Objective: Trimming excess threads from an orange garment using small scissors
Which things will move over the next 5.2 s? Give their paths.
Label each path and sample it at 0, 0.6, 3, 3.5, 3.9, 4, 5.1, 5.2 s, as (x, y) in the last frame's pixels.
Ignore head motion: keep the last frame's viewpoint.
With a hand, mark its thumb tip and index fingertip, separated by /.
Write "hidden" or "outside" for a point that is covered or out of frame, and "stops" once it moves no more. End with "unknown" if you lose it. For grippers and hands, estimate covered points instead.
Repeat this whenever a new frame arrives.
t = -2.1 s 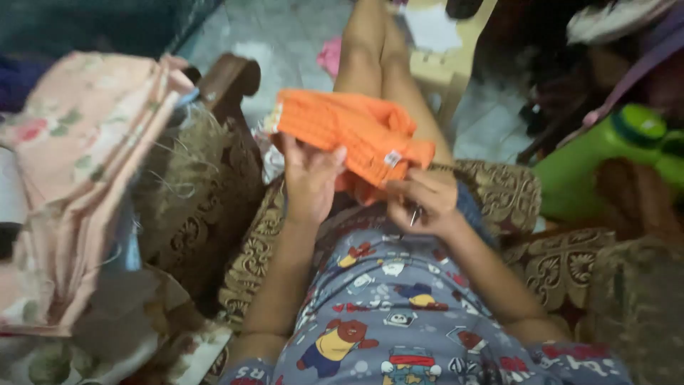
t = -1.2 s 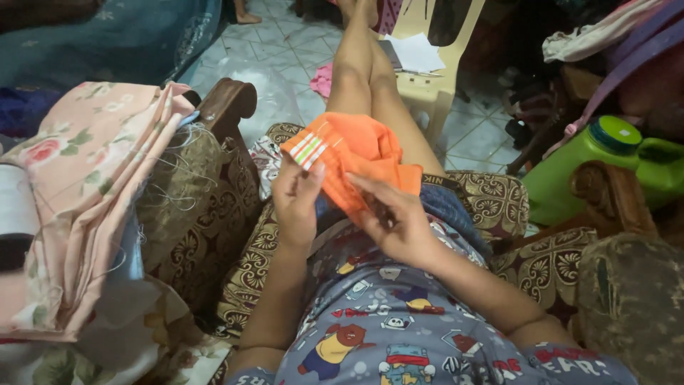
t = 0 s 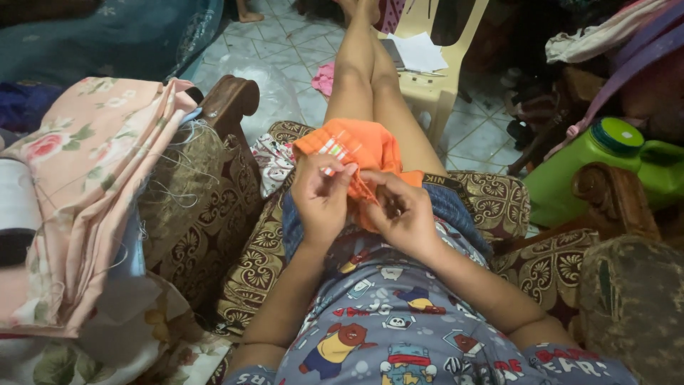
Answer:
orange garment with striped trim: (358, 155) (362, 153) hidden hidden hidden hidden (389, 159) (370, 170)
small pink-handled scissors: (392, 203) hidden hidden hidden hidden hidden (454, 90) (427, 148)

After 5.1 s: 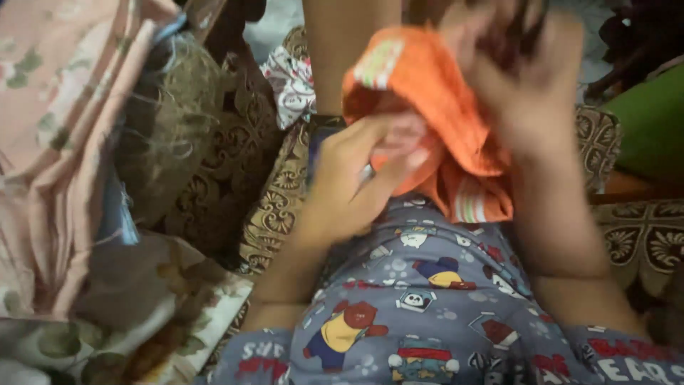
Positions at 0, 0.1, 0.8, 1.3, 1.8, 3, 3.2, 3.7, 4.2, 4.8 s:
orange garment with striped trim: (433, 118) (407, 131) (396, 144) (392, 146) (386, 156) (381, 162) (381, 161) (393, 164) (392, 159) (388, 159)
small pink-handled scissors: (524, 27) (478, 105) (456, 168) (450, 168) (444, 182) (437, 192) (438, 191) (454, 183) (444, 189) (432, 194)
left hand: (420, 158)/(414, 159) (424, 146)/(407, 158) (406, 155)/(393, 137) (410, 163)/(397, 138) (402, 174)/(390, 157) (394, 184)/(388, 166) (392, 183)/(387, 168) (389, 165)/(366, 178) (405, 178)/(387, 170) (385, 182)/(380, 176)
right hand: (447, 45)/(466, 38) (433, 99)/(437, 100) (409, 147)/(413, 143) (409, 143)/(409, 141) (395, 159)/(397, 154) (392, 169)/(393, 163) (393, 168)/(396, 161) (412, 155)/(417, 154) (398, 169)/(402, 164) (392, 171)/(392, 169)

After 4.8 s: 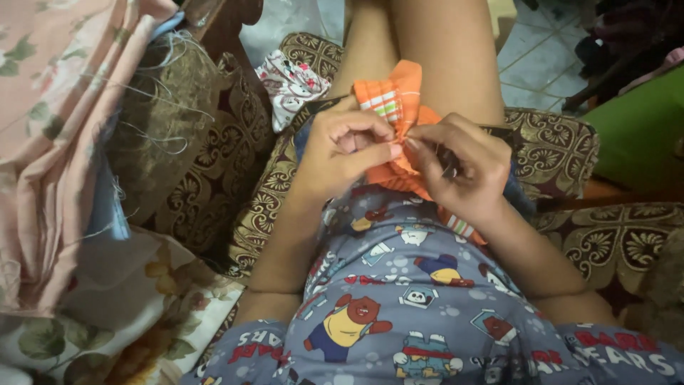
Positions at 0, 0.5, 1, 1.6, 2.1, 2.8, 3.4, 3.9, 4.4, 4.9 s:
orange garment with striped trim: (404, 126) (422, 147) (406, 121) (402, 121) (399, 114) (400, 118) (402, 114) stops
small pink-handled scissors: (453, 168) (479, 130) (411, 148) (419, 152) (405, 137) stops
left hand: (399, 152)/(394, 145) (396, 142)/(395, 134) (386, 136)/(383, 129) (383, 140)/(378, 132) (380, 124)/(372, 124) (387, 133)/(380, 130) (392, 133)/(390, 127) (387, 133)/(380, 130) stops
right hand: (409, 140)/(408, 138) (445, 134)/(450, 101) (416, 157)/(391, 153) (445, 154)/(397, 145) (416, 142)/(394, 118) (414, 144)/(397, 127) (419, 140)/(402, 131) (420, 140)/(403, 135) (414, 145)/(398, 137) (412, 141)/(403, 142)

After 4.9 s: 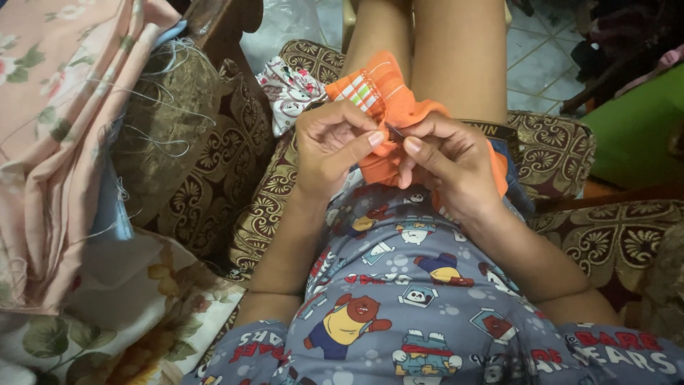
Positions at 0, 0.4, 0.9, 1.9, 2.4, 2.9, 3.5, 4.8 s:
orange garment with striped trim: (398, 112) (398, 113) (384, 116) (398, 116) (387, 108) (386, 105) (384, 108) (377, 102)
small pink-handled scissors: (399, 134) (398, 133) (416, 161) (442, 147) (455, 139) (441, 152) (461, 137) (402, 147)
left hand: (383, 135)/(378, 131) (383, 137)/(377, 136) (348, 121)/(345, 126) (394, 185)/(389, 176) (405, 157)/(398, 152) (400, 143)/(392, 139) (401, 137)/(405, 141) (376, 124)/(368, 125)
right hand: (407, 139)/(397, 140) (405, 136)/(399, 133) (383, 183)/(391, 132) (420, 164)/(442, 151) (396, 145)/(413, 129) (400, 134)/(406, 134) (414, 123)/(424, 121) (413, 137)/(400, 138)

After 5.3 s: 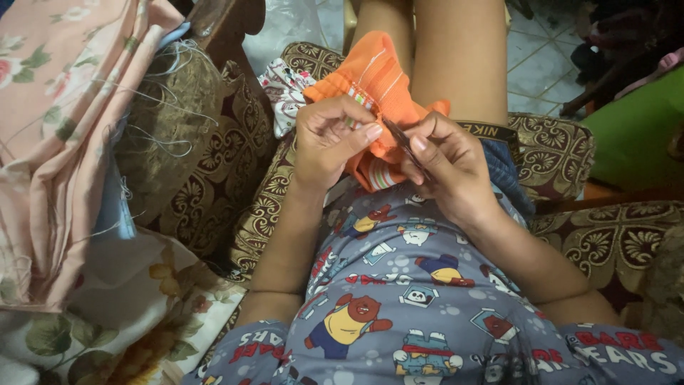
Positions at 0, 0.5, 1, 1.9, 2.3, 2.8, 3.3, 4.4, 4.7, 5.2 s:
small pink-handled scissors: (405, 145) (403, 139) (400, 139) (398, 134) (398, 138) (401, 134) (400, 131) (441, 148) (428, 146) (436, 134)
left hand: (381, 128)/(375, 127) (387, 129)/(380, 130) (383, 129)/(376, 129) (380, 136)/(368, 137) (375, 127)/(363, 129) (386, 132)/(375, 130) (389, 139)/(377, 140) (411, 146)/(392, 149) (400, 144)/(390, 151) (396, 143)/(392, 145)
right hand: (416, 136)/(404, 136) (415, 135)/(408, 138) (414, 138)/(405, 138) (411, 131)/(408, 136) (413, 133)/(404, 138) (414, 131)/(409, 139) (411, 130)/(408, 134) (403, 141)/(416, 141) (398, 139)/(406, 139) (406, 131)/(415, 131)

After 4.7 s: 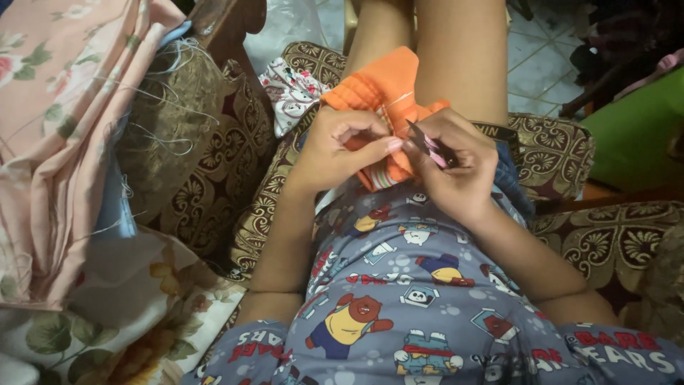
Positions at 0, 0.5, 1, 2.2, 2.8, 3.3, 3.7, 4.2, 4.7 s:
small pink-handled scissors: (430, 145) (438, 133) (408, 158) (404, 148) (398, 136) (395, 129) (457, 150) (465, 144) (436, 168)
left hand: (402, 143)/(392, 150) (398, 142)/(394, 145) (386, 127)/(379, 131) (385, 130)/(378, 135) (392, 138)/(383, 141) (387, 130)/(377, 134) (388, 137)/(379, 143) (416, 155)/(395, 156) (399, 142)/(389, 142)
right hand: (400, 138)/(408, 139) (408, 130)/(417, 131) (424, 143)/(403, 168) (412, 140)/(411, 167) (408, 143)/(401, 161) (406, 137)/(394, 155) (409, 158)/(428, 130) (404, 143)/(434, 119) (412, 151)/(439, 125)

